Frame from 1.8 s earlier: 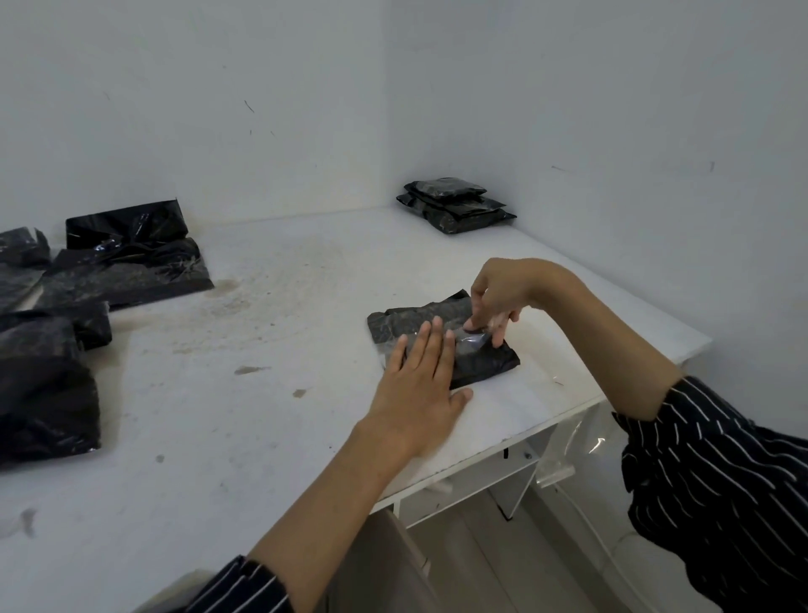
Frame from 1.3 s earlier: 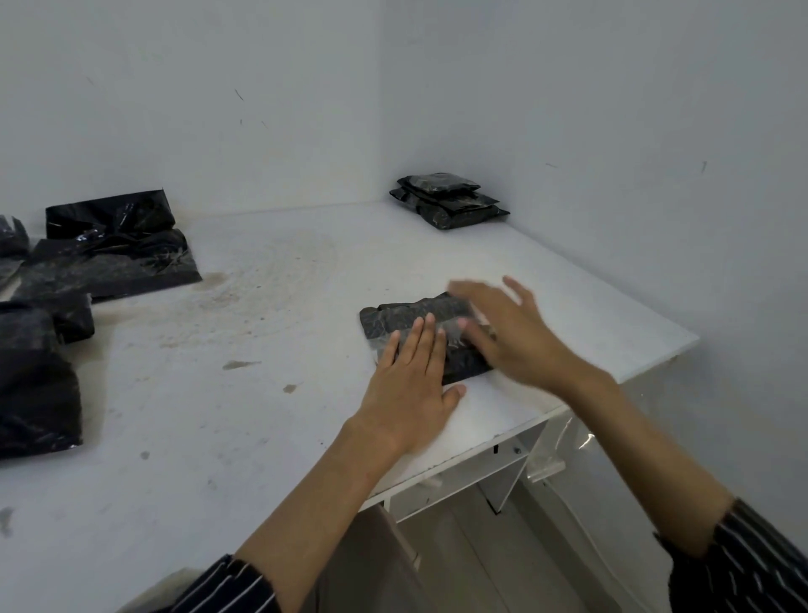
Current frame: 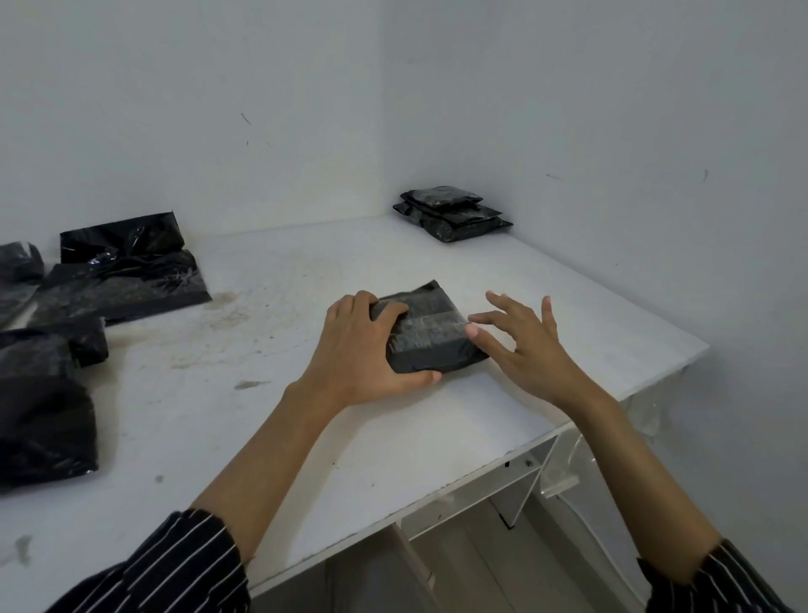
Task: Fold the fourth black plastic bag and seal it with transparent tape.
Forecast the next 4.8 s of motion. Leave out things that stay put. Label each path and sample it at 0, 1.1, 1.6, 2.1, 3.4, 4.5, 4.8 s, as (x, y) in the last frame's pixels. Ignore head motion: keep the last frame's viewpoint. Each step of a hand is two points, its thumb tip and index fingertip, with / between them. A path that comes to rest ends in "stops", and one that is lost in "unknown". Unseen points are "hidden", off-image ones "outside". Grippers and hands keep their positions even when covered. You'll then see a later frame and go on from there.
small folded black plastic parcel: (427, 329) (401, 262) (399, 266) (383, 275) (382, 368) (365, 345) (371, 329)
strip of transparent tape: (429, 331) (400, 271) (398, 278) (383, 282) hidden hidden hidden
left hand: (438, 369)/(402, 304) (342, 278)/(339, 286) (284, 286)/(290, 283) (329, 275)/(309, 258) (344, 359)/(333, 331) (368, 304)/(318, 315) (324, 275)/(334, 301)
right hand: (468, 326)/(464, 308) (451, 285)/(445, 290) (448, 294)/(441, 297) (433, 295)/(422, 302) (391, 338)/(411, 328) (376, 306)/(401, 317) (401, 269)/(411, 302)

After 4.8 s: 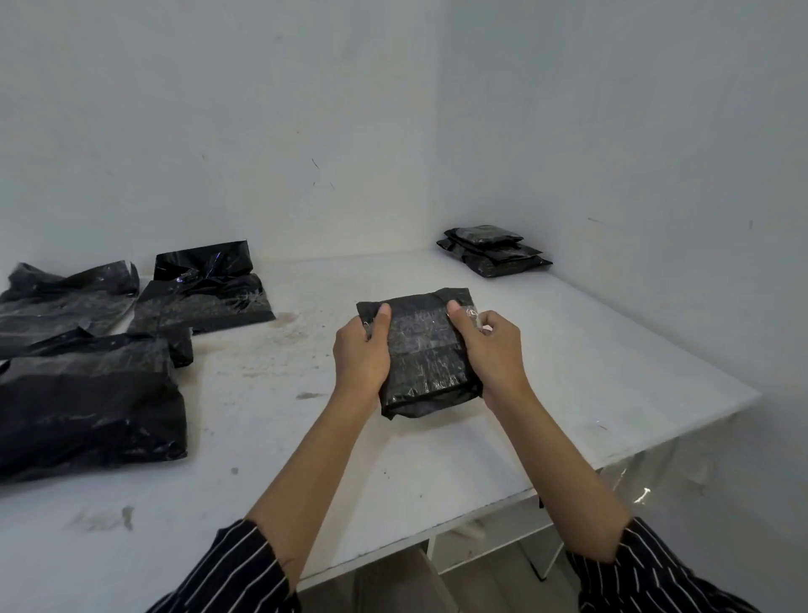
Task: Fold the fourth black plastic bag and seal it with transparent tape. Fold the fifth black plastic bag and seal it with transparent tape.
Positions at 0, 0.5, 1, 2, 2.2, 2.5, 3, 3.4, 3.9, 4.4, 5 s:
small folded black plastic parcel: (422, 353) (433, 294) (491, 238) (488, 224) stops
larger glossy black plastic bag: (91, 404) (91, 404) (91, 404) (91, 404) (91, 404) (91, 404) (91, 404) (91, 404) (145, 392) (169, 375) (321, 322)
left hand: (383, 301)/(388, 325) (359, 256)/(378, 293) (473, 245)/(445, 241) (484, 230)/(480, 229) (484, 233)/(479, 229) (488, 230)/(487, 229) (422, 243)/(421, 249) (324, 307)/(318, 314) (109, 380)/(85, 346) (110, 381)/(44, 353) (193, 332)/(186, 307)
right hand: (452, 299)/(459, 330) (470, 304)/(465, 313) (515, 241)/(520, 238) (510, 227)/(526, 233) (502, 229)/(510, 219) (495, 235)/(496, 222) (471, 235)/(470, 239) (378, 293)/(380, 296) (175, 395)/(203, 371) (134, 390)/(151, 387) (312, 339)/(312, 328)

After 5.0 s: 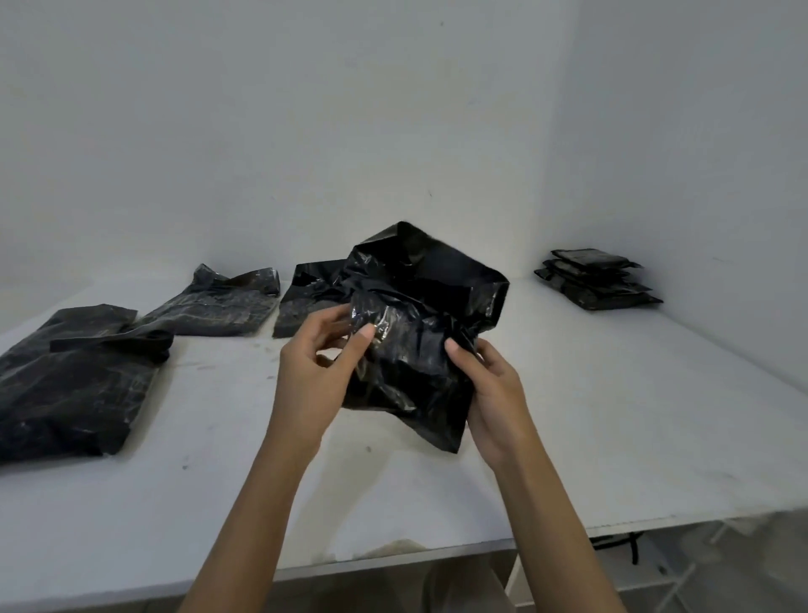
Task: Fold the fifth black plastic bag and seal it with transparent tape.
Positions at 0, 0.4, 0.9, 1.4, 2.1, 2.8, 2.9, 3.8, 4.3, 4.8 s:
larger glossy black plastic bag: (417, 336) (472, 329) (436, 335) (443, 338) (426, 329) (451, 307) (446, 300) (414, 271) (441, 278) (453, 312)
left hand: (369, 326)/(359, 307) (389, 358)/(397, 357) (333, 316)/(352, 342) (344, 306)/(363, 332) (315, 328)/(338, 337) (347, 290)/(375, 331) (359, 277)/(382, 311) (354, 254)/(354, 266) (373, 234)/(377, 252) (400, 247)/(397, 276)
right hand: (452, 344)/(446, 335) (512, 349)/(511, 338) (520, 338)/(567, 326) (492, 266)/(489, 286) (498, 285)/(505, 314) (440, 196)/(460, 203) (426, 190)/(449, 191) (502, 204)/(507, 203) (502, 247)/(483, 268) (515, 272)/(495, 281)

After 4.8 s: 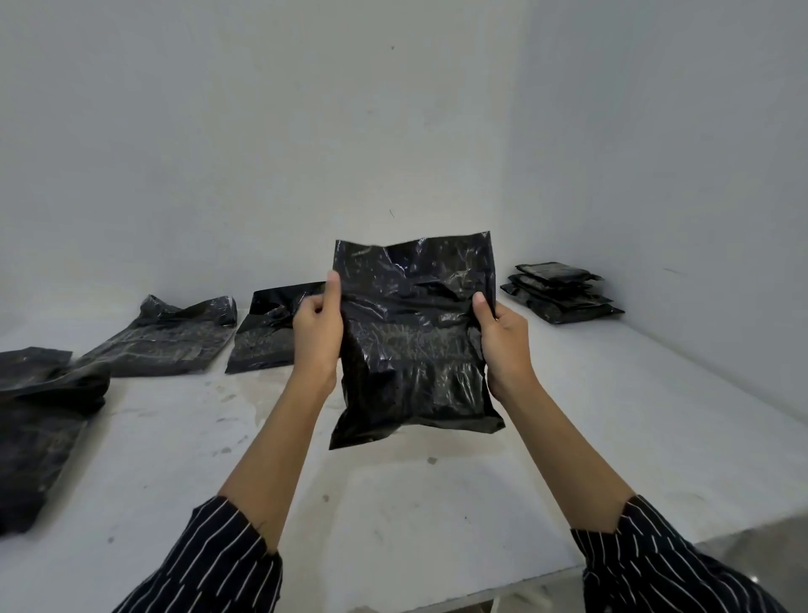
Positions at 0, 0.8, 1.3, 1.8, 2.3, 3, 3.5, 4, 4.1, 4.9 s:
larger glossy black plastic bag: (414, 339) (419, 406) (420, 413) (420, 417) (422, 418) stops
left hand: (352, 276)/(353, 306) (370, 350)/(383, 357) (372, 361)/(381, 363) (365, 363)/(372, 364) (388, 366)/(378, 357) (419, 381)/(423, 376) (420, 389)/(417, 371) (386, 370)/(374, 349) (370, 370)/(339, 349) (370, 391)/(382, 393)
right hand: (474, 296)/(454, 306) (471, 359)/(455, 362) (467, 376)/(462, 367) (462, 378)/(462, 361) (459, 366)/(464, 351) (448, 372)/(455, 359) (441, 379)/(434, 379) (433, 381)/(432, 391) (431, 379)/(433, 390) (439, 390)/(424, 384)

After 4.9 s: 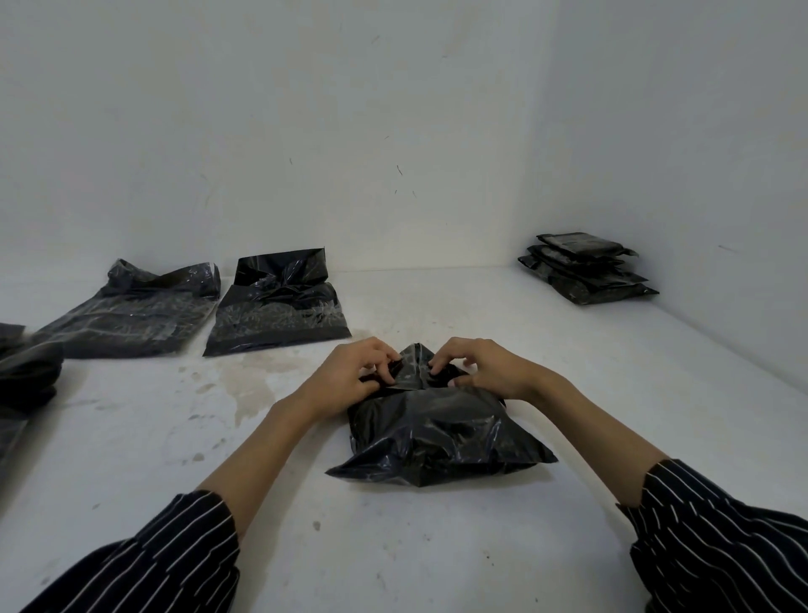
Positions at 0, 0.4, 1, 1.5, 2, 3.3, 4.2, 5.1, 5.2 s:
larger glossy black plastic bag: (433, 422) (433, 423) (433, 423) (437, 417) (447, 430) (445, 436) (448, 434) (501, 429) (537, 434)
left hand: (372, 383)/(386, 386) (402, 373)/(392, 375) (396, 377)/(387, 366) (404, 357)/(411, 347) (441, 412)/(444, 375) (429, 439)/(413, 420) (442, 445)/(439, 411) (507, 439)/(447, 363) (534, 439)/(473, 355)
right hand: (452, 382)/(434, 375) (449, 378)/(437, 376) (457, 381)/(466, 363) (478, 348)/(464, 341) (472, 393)/(442, 370) (481, 420)/(461, 397) (454, 434)/(463, 422) (521, 432)/(537, 380) (551, 435)/(567, 384)

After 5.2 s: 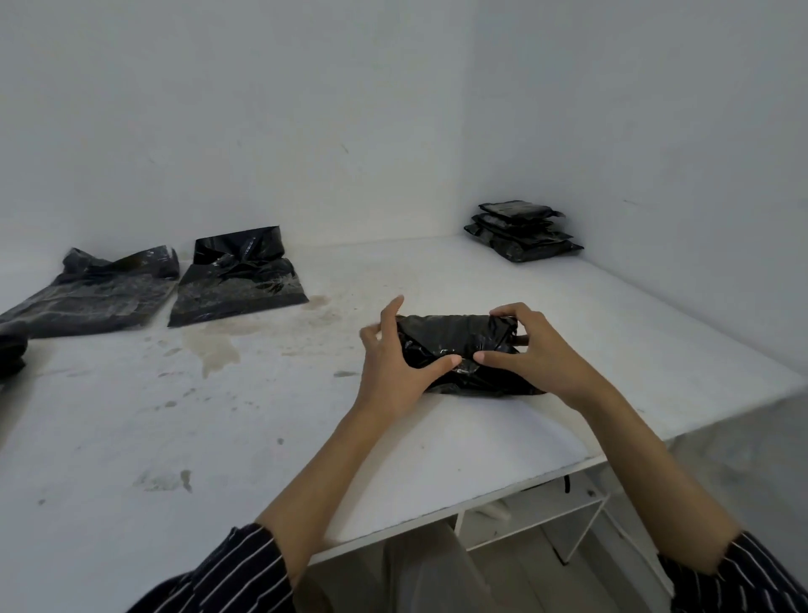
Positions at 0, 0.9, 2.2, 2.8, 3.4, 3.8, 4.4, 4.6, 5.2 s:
larger glossy black plastic bag: (463, 355) (502, 349) (503, 348) (502, 349) (506, 358) (504, 353) (503, 351) (503, 351) (497, 350)
strip of transparent tape: hidden (689, 461) (676, 471) (718, 469) (517, 318) (499, 336) (489, 341) (489, 344) (485, 346)
left hand: (458, 357)/(408, 297) (498, 356)/(500, 336) (494, 362)/(490, 344) (492, 363)/(491, 346) (443, 275)/(506, 333) (468, 320)/(457, 346) (465, 329)/(454, 352) (463, 333)/(453, 354) (459, 337)/(443, 356)
right hand: (474, 355)/(488, 315) (704, 435)/(699, 433) (678, 489)/(678, 490) (708, 436)/(715, 452) (547, 310)/(542, 317) (526, 335)/(522, 339) (504, 330)/(527, 335) (501, 332)/(524, 339) (497, 332)/(520, 338)

